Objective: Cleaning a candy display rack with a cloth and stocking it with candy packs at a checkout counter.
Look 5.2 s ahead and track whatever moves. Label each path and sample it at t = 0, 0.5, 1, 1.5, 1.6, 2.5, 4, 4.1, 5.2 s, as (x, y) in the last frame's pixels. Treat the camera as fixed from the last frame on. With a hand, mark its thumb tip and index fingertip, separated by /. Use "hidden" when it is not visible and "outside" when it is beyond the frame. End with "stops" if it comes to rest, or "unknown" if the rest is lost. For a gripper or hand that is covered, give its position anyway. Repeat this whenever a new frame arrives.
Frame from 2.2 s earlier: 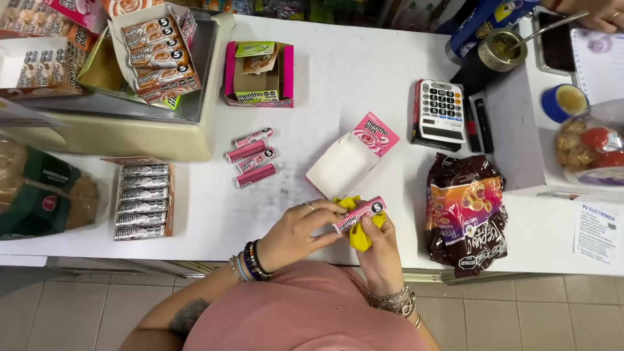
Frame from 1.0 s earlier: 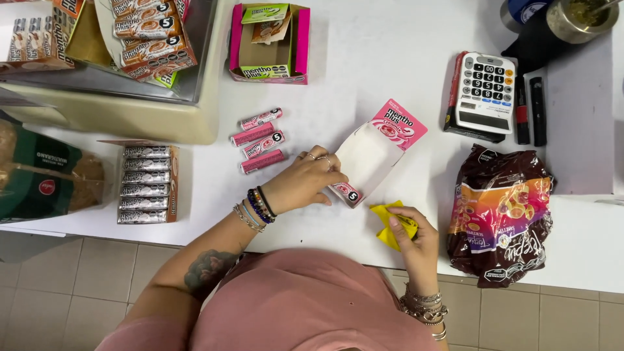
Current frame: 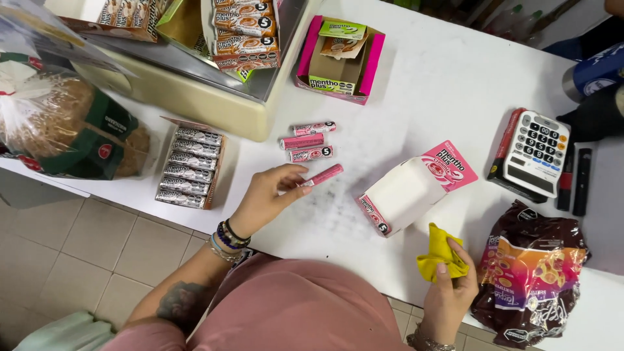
yellow cleaning cloth: (440, 255) (394, 247) (383, 251) (401, 268) (388, 286) (434, 284) (449, 281) (449, 280) (422, 253)
pink Menthoplus candy roll: (324, 175) (369, 241) (360, 248) (379, 259) (387, 247) (378, 184) hidden (380, 206) (380, 206)
pink Menthoplus candy roll: (310, 153) (310, 153) (310, 153) (310, 153) (310, 153) (310, 153) (310, 153) (310, 153) (406, 241)
left hand: (310, 190)/(309, 173) (362, 274)/(390, 205) (354, 282)/(381, 220) (367, 298)/(401, 241) (372, 289)/(405, 235) (378, 212)/(392, 159) (386, 240)/(406, 211) (381, 205)/(385, 181) (394, 241)/(406, 229)
right hand: (442, 263)/(453, 243) (384, 255)/(394, 239) (375, 256)/(384, 242) (401, 273)/(394, 258) (388, 296)/(379, 281) (433, 301)/(431, 266) (444, 293)/(450, 265) (446, 293)/(452, 264) (416, 256)/(431, 244)

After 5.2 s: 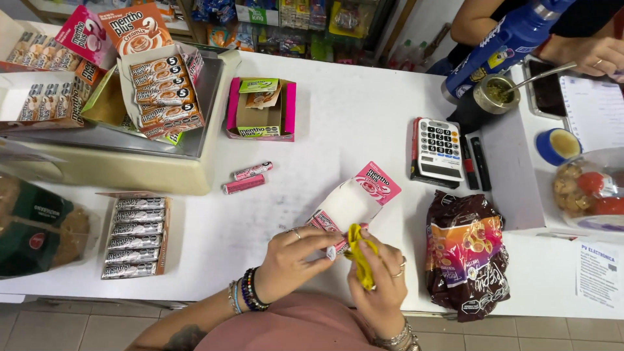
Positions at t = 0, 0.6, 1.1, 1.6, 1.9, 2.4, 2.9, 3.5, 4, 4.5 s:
yellow cleaning cloth: (360, 255) (348, 288) (345, 302) (333, 325) (339, 332) outside outside outside (390, 324) (404, 287)
pink Menthoplus candy roll: (341, 248) (330, 271) (313, 283) (314, 295) (313, 313) (317, 327) (319, 340) (331, 343) (326, 256) (331, 238)
left hand: (334, 251)/(338, 237) (328, 271)/(331, 261) (307, 282)/(315, 251) (311, 339)/(327, 266) outside/(329, 281) outside/(333, 294) outside/(341, 309) outside/(348, 309) (345, 279)/(331, 226) (370, 238)/(340, 208)
right hand: (358, 260)/(363, 244) (344, 282)/(339, 272) (342, 298)/(341, 263) (330, 305)/(331, 278) (337, 313)/(342, 284) (340, 329)/(341, 309) (340, 332)/(340, 317) (347, 337)/(342, 305) (393, 314)/(390, 284) (402, 286)/(399, 262)

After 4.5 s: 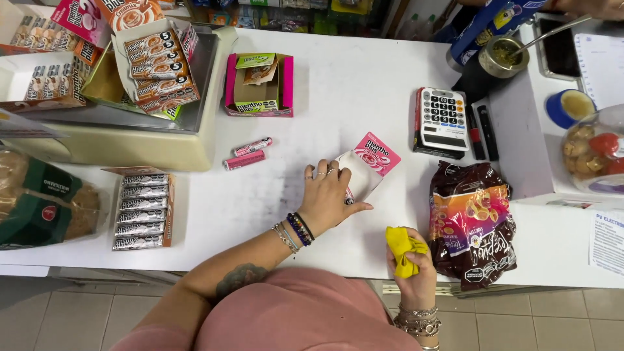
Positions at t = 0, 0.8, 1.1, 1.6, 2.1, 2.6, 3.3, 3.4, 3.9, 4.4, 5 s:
yellow cleaning cloth: (404, 251) (402, 249) (398, 245) (415, 229) (404, 228) (404, 228) (404, 228) (404, 228) (404, 228) (404, 228) (388, 233)
pink Menthoplus candy roll: (332, 208) (340, 190) (340, 189) (341, 189) (330, 180) (350, 187) (335, 195) (340, 196) (344, 169) (338, 186) (338, 185)
left hand: (372, 208)/(342, 180) (317, 177)/(328, 173) (320, 176)/(322, 179) (319, 173)/(323, 170) (315, 169)/(326, 163) (338, 195)/(341, 184) (323, 185)/(327, 188) (320, 182)/(322, 187) (278, 187)/(275, 188) (235, 206)/(239, 208) (242, 175)/(235, 159)
right hand: (405, 255)/(403, 232) (405, 252)/(399, 232) (397, 249)/(399, 229) (365, 209)/(370, 195) (336, 187)/(338, 175) (349, 188)/(355, 181) (341, 203)/(344, 191) (343, 205)/(344, 191) (344, 169)/(350, 156) (335, 183)/(338, 178) (376, 255)/(390, 219)

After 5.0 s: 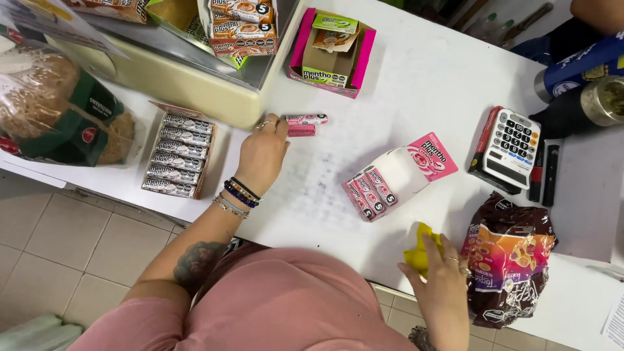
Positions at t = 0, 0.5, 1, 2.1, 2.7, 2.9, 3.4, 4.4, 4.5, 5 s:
yellow cleaning cloth: (423, 250) (434, 244) (399, 234) (420, 242) (391, 269) (378, 278) (426, 269) stops
pink Menthoplus candy roll: (297, 131) (339, 164) (376, 229) (380, 245) (395, 255) (393, 233) (395, 175) (396, 193) (395, 191) (390, 180)
left hand: (284, 145)/(282, 127) (330, 176)/(342, 153) (373, 241)/(398, 198) (367, 281)/(402, 214) (384, 292)/(421, 231) (389, 271)/(415, 204) (391, 184)/(402, 170) (358, 218)/(413, 188) (371, 216)/(411, 174) (302, 127)/(301, 119)
right hand: (401, 266)/(425, 234) (419, 252)/(435, 227) (389, 242)/(398, 220) (408, 249)/(417, 226) (394, 260)/(383, 235) (380, 266)/(375, 243) (433, 264)/(429, 250) (436, 267)/(432, 250) stops

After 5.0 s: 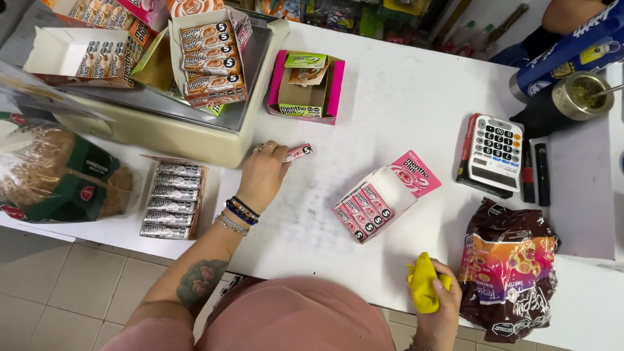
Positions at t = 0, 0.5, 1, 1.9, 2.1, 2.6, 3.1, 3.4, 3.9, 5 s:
yellow cleaning cloth: (426, 284) (389, 234) (378, 254) (387, 274) (405, 269) (423, 288) (414, 288) (431, 270) stops
pink Menthoplus display box: (385, 197) (385, 197) (385, 197) (385, 197) (385, 197) (385, 197) (385, 197) (385, 197) (379, 201) (372, 211)
pink Menthoplus candy roll: (295, 153) (368, 225) (366, 239) (386, 258) (391, 245) (390, 198) stops
left hand: (287, 162)/(285, 154) (369, 237)/(366, 216) (360, 240)/(369, 226) (375, 249)/(387, 242) (382, 235)/(391, 230) (377, 183)/(384, 189) (366, 180)/(398, 188) (319, 186)/(321, 190) (243, 240)/(242, 232) (255, 225)/(266, 220)
right hand: (433, 282)/(430, 263) (387, 239)/(395, 224) (376, 257)/(376, 239) (419, 265)/(375, 239) (413, 254)/(401, 246) (428, 277)/(424, 268) (418, 278)/(416, 267) (418, 269)/(435, 253) (352, 251)/(377, 237) (356, 263)/(370, 266)

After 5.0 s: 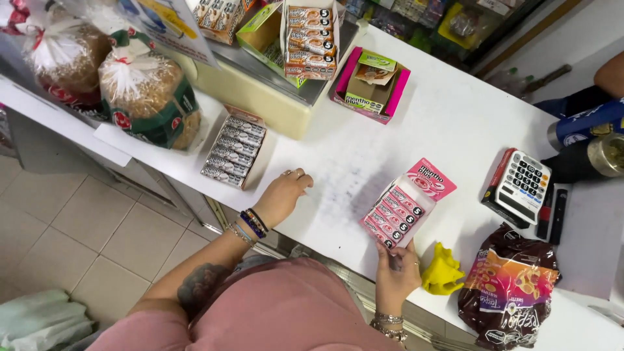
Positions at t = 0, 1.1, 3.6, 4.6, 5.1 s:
yellow cleaning cloth: (442, 271) (442, 271) outside outside outside
pink Menthoplus display box: (407, 205) (382, 199) hidden hidden hidden
pink Menthoplus candy roll: (378, 232) (360, 232) hidden hidden hidden
pink Menthoplus candy roll: (385, 224) (366, 221) hidden hidden hidden
pink Menthoplus candy roll: (392, 215) (369, 210) hidden hidden hidden
pink Menthoplus candy roll: (399, 208) (374, 200) hidden hidden hidden
pink Menthoplus candy roll: (407, 201) (378, 190) hidden hidden hidden
left hand: (297, 191)/(309, 190) (352, 152)/(362, 138) outside outside outside
right hand: (381, 246)/(393, 251) (368, 245)/(379, 250) outside outside outside

